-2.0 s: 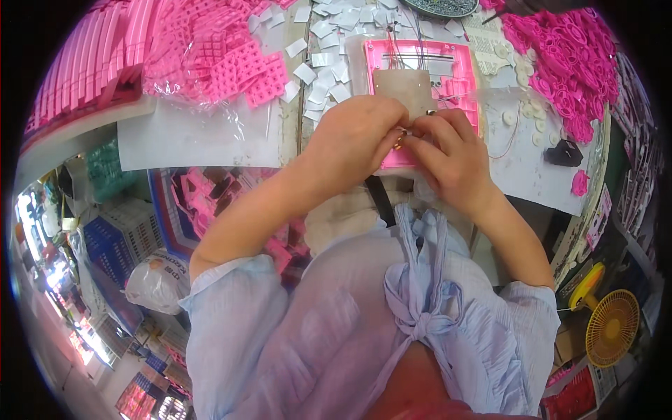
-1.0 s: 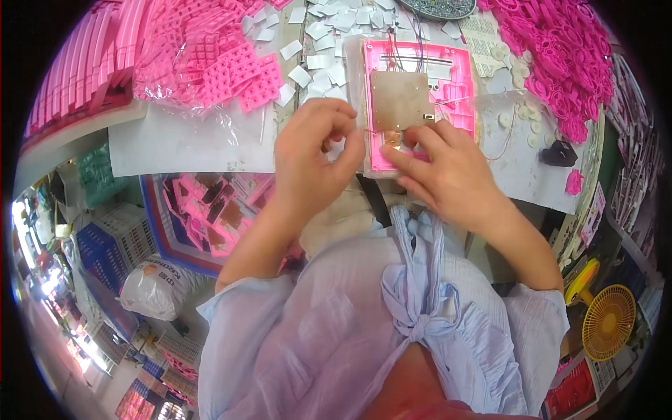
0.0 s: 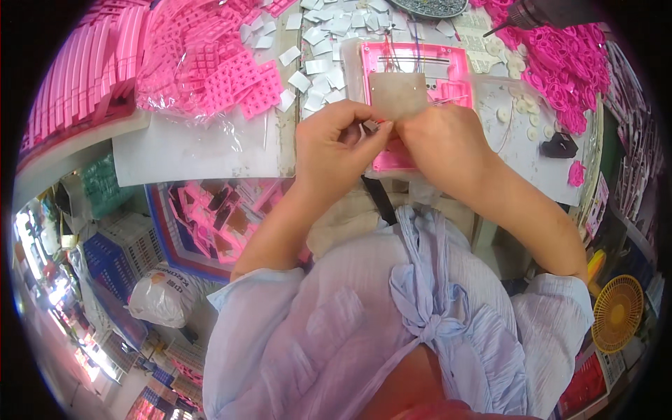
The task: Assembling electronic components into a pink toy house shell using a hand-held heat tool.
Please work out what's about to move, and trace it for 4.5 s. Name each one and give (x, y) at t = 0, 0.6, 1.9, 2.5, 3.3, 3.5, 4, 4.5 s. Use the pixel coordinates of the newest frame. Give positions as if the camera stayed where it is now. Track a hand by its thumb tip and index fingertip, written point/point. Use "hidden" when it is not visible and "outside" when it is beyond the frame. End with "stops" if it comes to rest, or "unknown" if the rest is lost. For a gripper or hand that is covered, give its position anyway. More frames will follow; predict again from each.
left hand: (383, 131)/(378, 122) (426, 162)/(429, 147) (426, 179)/(450, 169) (414, 159)/(430, 148) (408, 141)/(418, 133) (383, 77)/(379, 66) (384, 46)/(384, 32) (354, 56)/(358, 45)
right hand: (409, 144)/(414, 139) (465, 156)/(461, 145) (459, 118)/(459, 108) (458, 126)/(453, 119) (527, 163)/(523, 145) (439, 63)/(452, 65) (416, 107)/(401, 96) (414, 44)/(411, 37)

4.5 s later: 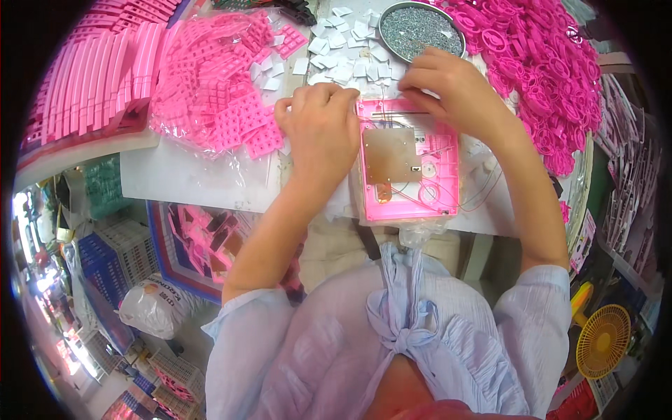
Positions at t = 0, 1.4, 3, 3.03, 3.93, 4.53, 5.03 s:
left hand: (354, 105)/(359, 94) (408, 132)/(402, 125) (394, 106)/(388, 97) (384, 117)/(378, 108) (395, 120)/(393, 109) (398, 144)/(405, 135) (392, 144)/(391, 133)
right hand: (410, 96)/(408, 89) (434, 160)/(437, 153) (427, 153)/(421, 136) (427, 154)/(422, 137) (405, 117)/(414, 110) (417, 82)/(411, 58) outside

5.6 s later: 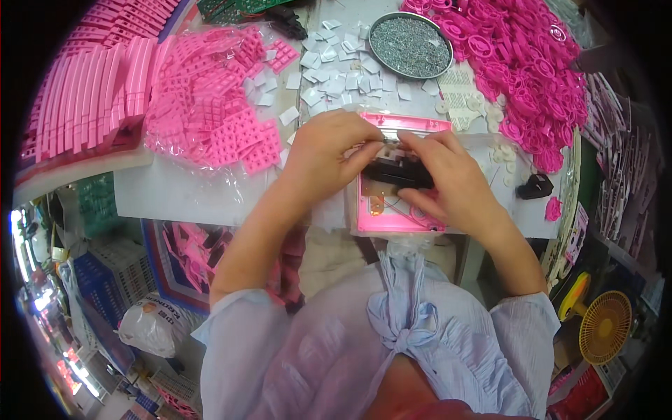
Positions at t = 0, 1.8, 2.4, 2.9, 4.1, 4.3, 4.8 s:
black and gray roller mechanism: (399, 171) (404, 172) (404, 172) (398, 172) (407, 142) (410, 133) (404, 131)
gray electric screwdriver: (601, 58) hidden (564, 182) (544, 165) (544, 14) (544, 14) (557, 37)
left hand: (373, 145)/(375, 137) (417, 45)/(402, 44) (398, 177)/(402, 167) (390, 187)/(383, 157) (389, 168)/(375, 129) (388, 174)/(384, 130) (392, 170)/(395, 128)

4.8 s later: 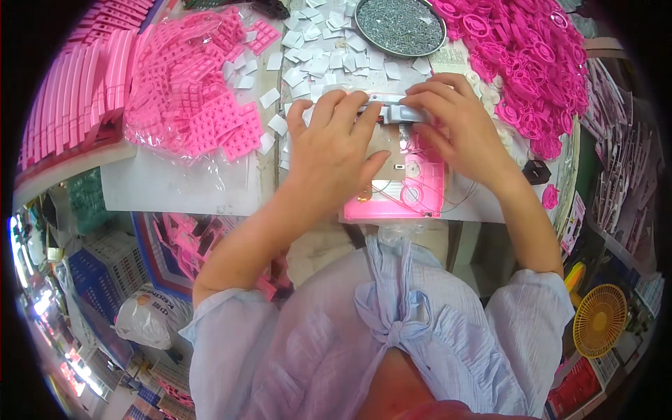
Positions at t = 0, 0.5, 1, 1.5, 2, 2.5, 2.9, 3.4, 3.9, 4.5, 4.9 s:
pink toy shell with circuit board: (394, 160) (394, 160) (394, 160) (394, 160) (394, 160) (394, 160) (394, 160) (394, 160) (394, 160) (333, 155) hidden
black and gray roller mechanism: (391, 110) (408, 111) (408, 111) (408, 111) (408, 111) (408, 111) (408, 111) (408, 111) (408, 111) (302, 121) hidden
gray electric screwdriver: (560, 13) (570, 38) (572, 20) (594, 131) (583, 135) (553, 78) (560, 81) (586, 117) (551, 74) hidden hidden
left hand: (378, 152)/(380, 107) (399, 30)/(395, 30) (412, 95)/(406, 90) (415, 142)/(418, 137) (411, 133)/(416, 121) (393, 128)/(397, 117) (403, 122)/(405, 109) (414, 127)/(412, 122) (406, 126)/(398, 105) (299, 143)/(301, 104) (237, 257)/(235, 227)

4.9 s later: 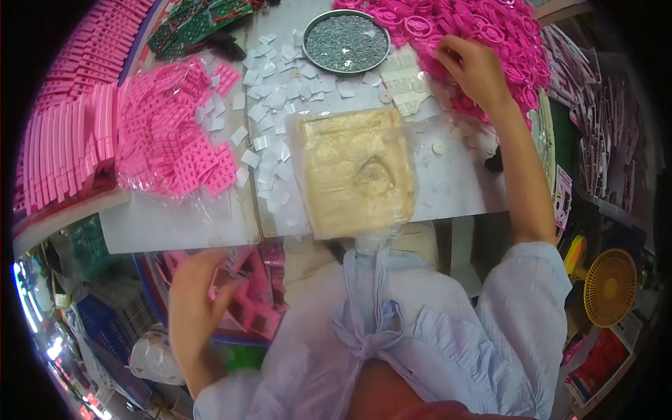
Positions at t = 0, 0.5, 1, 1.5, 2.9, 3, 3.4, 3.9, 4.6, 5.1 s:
pink toy shell with keypad holes: hidden hidden hidden hidden (372, 177) (357, 164) (314, 129) (357, 106) (333, 125) (342, 132)
printed cartoon faceplate card: hidden hidden hidden hidden hidden hidden hidden (361, 134) (323, 151) (322, 160)
left hand: (230, 284)/(223, 257) (366, 202)/(376, 183) (366, 211)/(381, 187) (356, 199)/(370, 170) (339, 192)/(298, 113) (337, 193)/(295, 115) (300, 179)/(275, 133) (328, 156)/(338, 136) (318, 167)/(254, 120) (318, 178)/(261, 130)
right hand: (438, 60)/(440, 51) (390, 161)/(382, 147) (595, 147)/(597, 141) (465, 139)/(463, 123) (439, 179)/(412, 154) (450, 176)/(424, 159) (566, 84)/(567, 78) (362, 174)/(359, 135) (365, 167)/(347, 110) (357, 192)/(350, 120)

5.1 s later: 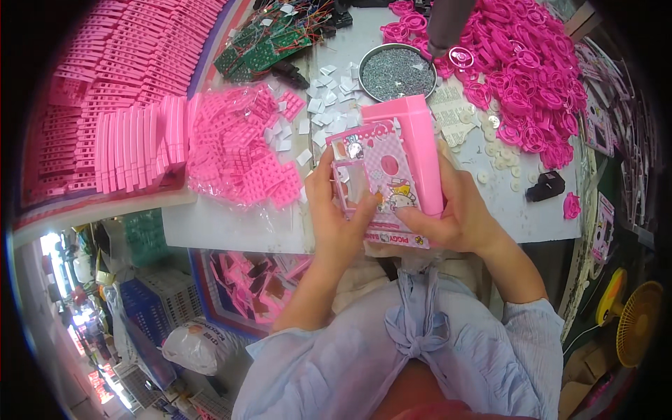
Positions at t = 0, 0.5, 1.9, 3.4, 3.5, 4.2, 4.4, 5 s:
pink toy shell with keypad holes: (397, 160) (384, 163) (407, 121) (405, 194) stops
printed cartoon faceplate card: (378, 184) (380, 187) (401, 146) hidden hidden hidden hidden hidden
small white plastic disc: hidden hidden hidden (492, 147) (492, 147) (429, 217) (438, 203) hidden
left hand: (374, 199)/(327, 152) (334, 168)/(313, 149) (351, 164)/(351, 158) (397, 227)/(418, 205) (397, 227)/(419, 205) (425, 226)/(427, 221) (412, 227)/(415, 211) (405, 229)/(409, 207)
right hand: (405, 213)/(403, 150) (421, 196)/(394, 144) (438, 169)/(432, 132) (489, 160)/(486, 141) (491, 156)/(489, 139) (438, 219)/(438, 209) (443, 202)/(445, 194) (431, 196)/(432, 181)

